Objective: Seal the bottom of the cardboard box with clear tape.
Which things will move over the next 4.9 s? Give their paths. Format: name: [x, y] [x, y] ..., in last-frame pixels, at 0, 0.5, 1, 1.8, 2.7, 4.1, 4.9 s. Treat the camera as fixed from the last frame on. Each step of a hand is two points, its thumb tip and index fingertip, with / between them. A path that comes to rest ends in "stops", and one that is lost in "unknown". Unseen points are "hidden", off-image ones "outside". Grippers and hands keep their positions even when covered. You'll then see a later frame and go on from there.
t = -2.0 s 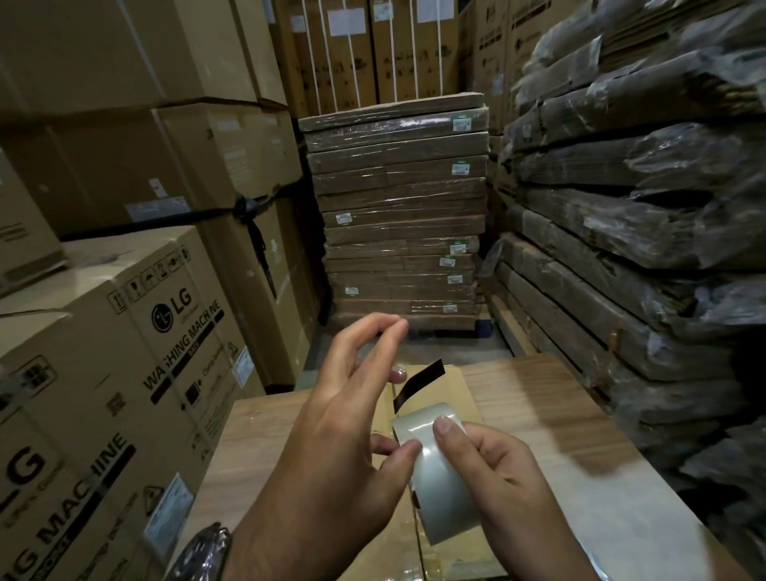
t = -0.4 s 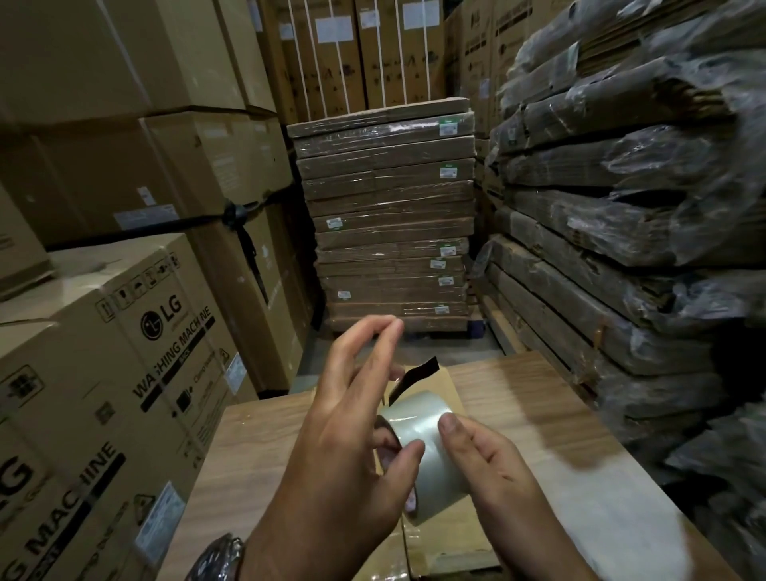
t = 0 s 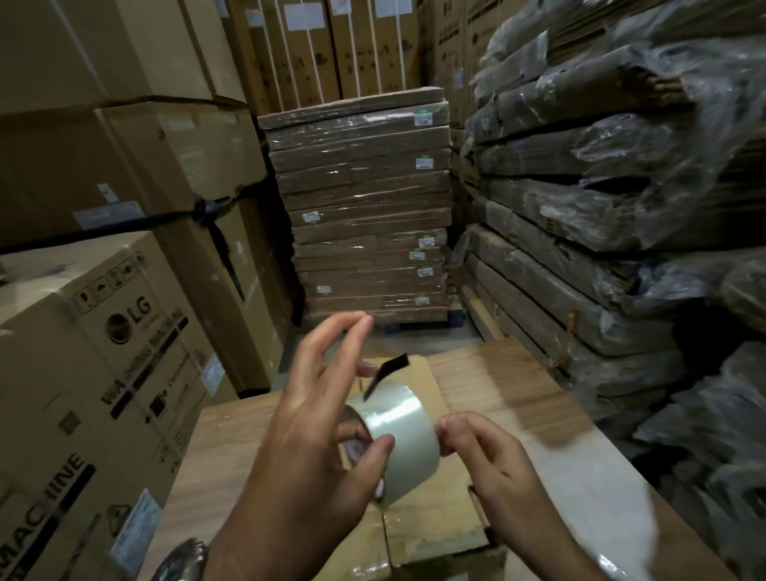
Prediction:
roll of clear tape: [395, 441] [437, 447] [381, 417] [281, 381] [259, 386] [404, 429] [430, 416]
blue-handled scissors: [610, 567] [581, 568] [550, 528] [451, 319] [399, 307] [562, 542] [546, 542]
clear tape strip with black end: hidden hidden hidden hidden hidden [398, 356] [442, 345]
left hand: [392, 442]/[380, 318] [417, 446]/[406, 320] [378, 411]/[366, 279] [328, 368]/[298, 208] [312, 362]/[295, 194] [408, 422]/[393, 310] [437, 404]/[437, 305]
right hand: [442, 414]/[426, 445] [588, 577]/outside [590, 569]/[601, 565] [500, 376]/[473, 335] [449, 341]/[438, 326] [559, 537]/[585, 553] [512, 478]/[517, 489]

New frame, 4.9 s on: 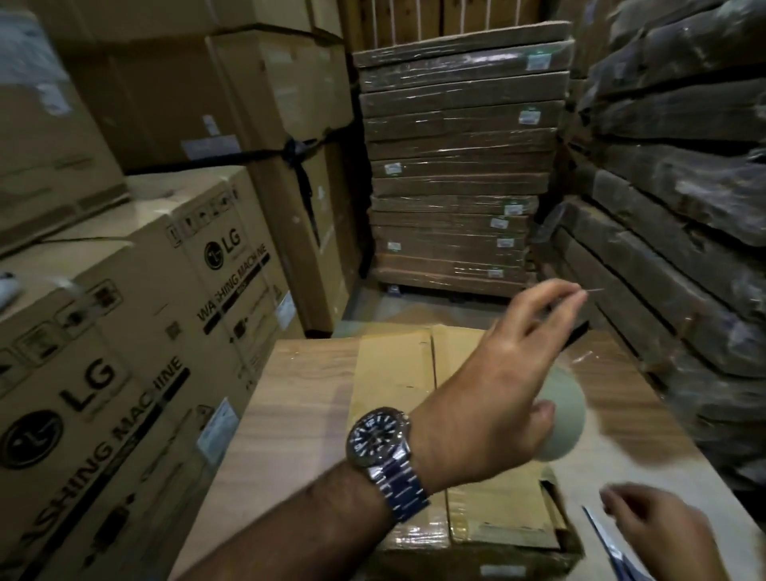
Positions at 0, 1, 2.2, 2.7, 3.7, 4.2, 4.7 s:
roll of clear tape: [559, 414] [667, 503] [703, 520] stops
clear tape strip with black end: [578, 332] [536, 381] [564, 413] [590, 407] [607, 465] [592, 459] [552, 490]
left hand: [556, 398]/[581, 282] [539, 402]/[552, 362] [526, 397]/[501, 335] [490, 383]/[472, 344] [578, 443]/[593, 424] [568, 451]/[559, 437] [529, 470]/[530, 479]
right hand: [601, 488]/[605, 501] [675, 517]/[671, 502] [572, 408]/[542, 407] [598, 415]/[597, 415] [602, 446]/[624, 463] [594, 443]/[610, 462] [559, 483]/[571, 501]

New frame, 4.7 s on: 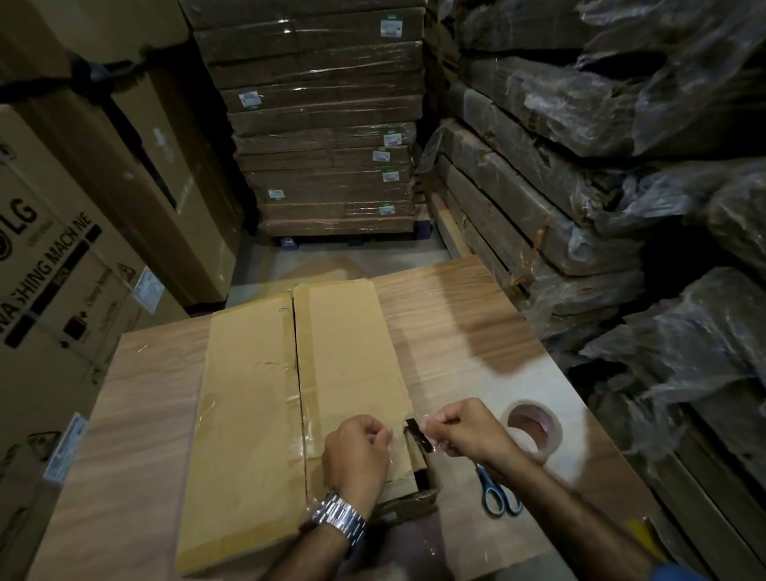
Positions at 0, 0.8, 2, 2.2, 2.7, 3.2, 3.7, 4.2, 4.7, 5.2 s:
clear tape strip with black end: [410, 436] [415, 434] [419, 414] [414, 423] [411, 426] [412, 429] stops
left hand: [388, 423]/[390, 432] [391, 417]/[388, 426] [420, 435]/[414, 406] [398, 432]/[392, 414] [396, 433]/[401, 424] [394, 427]/[398, 421] [394, 454]/[398, 424] [394, 457]/[397, 429] [396, 448]/[394, 422] [394, 446]/[393, 410]
right hand: [418, 426]/[427, 442] [420, 423]/[430, 438] [409, 419]/[433, 419] [415, 410]/[428, 422] [419, 412]/[424, 433] [418, 416]/[427, 434] [413, 421]/[425, 438] [414, 430]/[418, 450] [410, 429]/[409, 454] [519, 449]/[516, 440]

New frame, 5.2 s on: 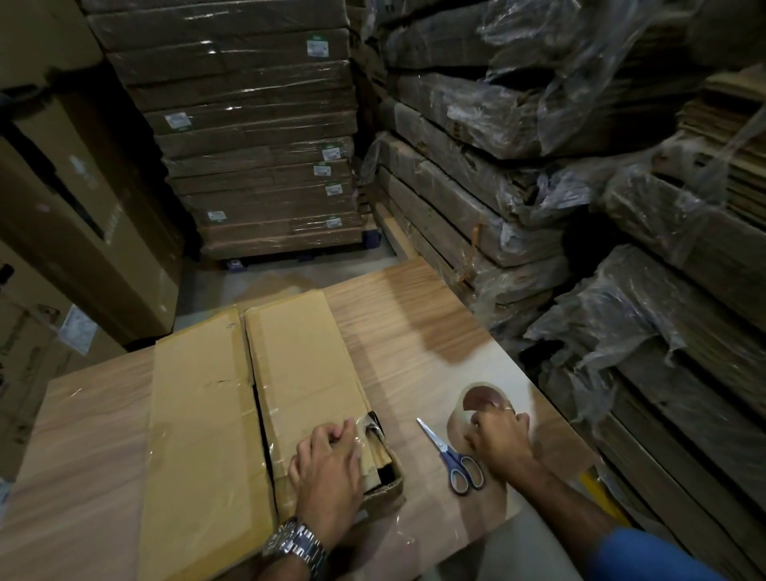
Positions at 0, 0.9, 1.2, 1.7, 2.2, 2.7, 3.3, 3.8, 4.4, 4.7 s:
roll of clear tape: [482, 410] [204, 450] [119, 505] [98, 516] outside outside outside outside outside outside
left hand: [358, 443]/[353, 409] [270, 500]/[231, 388] [216, 527]/[200, 408] [138, 476]/[176, 407] outside/[152, 407] outside/[116, 420] outside/[94, 448] outside/[79, 429] outside/[85, 438] outside/[42, 431]
right hand: [475, 428]/[472, 421] [291, 390]/[275, 403] [212, 437]/[244, 367] [237, 402]/[236, 396] outside/[198, 413] outside/[145, 499] outside/[133, 543] outside/[83, 541] outside/[100, 569] outside/[107, 466]

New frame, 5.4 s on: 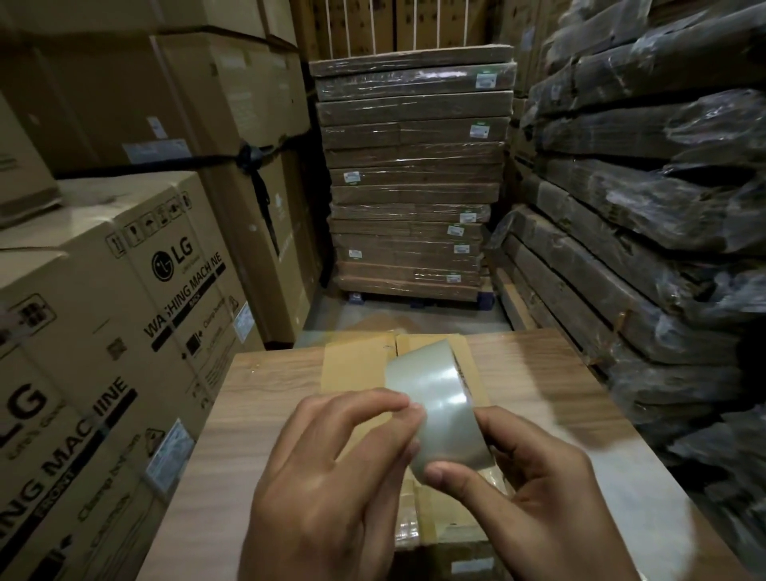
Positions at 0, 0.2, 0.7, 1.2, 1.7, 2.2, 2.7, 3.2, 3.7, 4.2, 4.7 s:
roll of clear tape: [436, 410] [433, 408] [429, 411] [414, 413] [415, 409] [421, 416] [424, 414] [421, 403] [407, 382] [406, 377] [391, 382]
left hand: [414, 429]/[420, 405] [412, 423]/[414, 387] [420, 458]/[413, 423] [423, 461]/[411, 420] [431, 467]/[428, 407] [429, 469]/[425, 430] [446, 489]/[419, 422] [447, 478]/[422, 394] [443, 474]/[421, 397] [436, 470]/[419, 400] [437, 467]/[396, 387]
right hand: [424, 481]/[427, 426] [419, 484]/[421, 423] [412, 480]/[417, 429] [427, 456]/[436, 391] [431, 441]/[439, 433] [433, 442]/[447, 432] [435, 441]/[452, 422] [448, 429]/[444, 405] [430, 435]/[429, 392] [430, 427]/[426, 410] [420, 429]/[433, 415]

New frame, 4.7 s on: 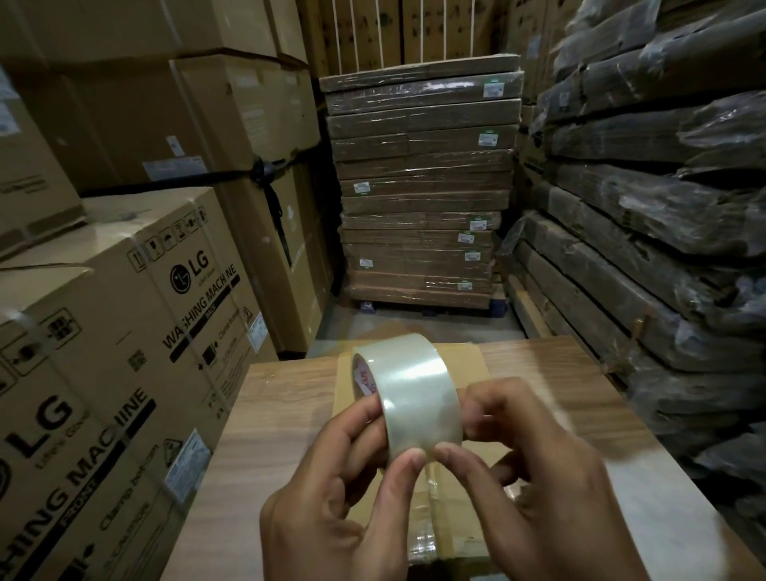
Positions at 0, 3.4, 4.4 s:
roll of clear tape: [407, 395] hidden [397, 409]

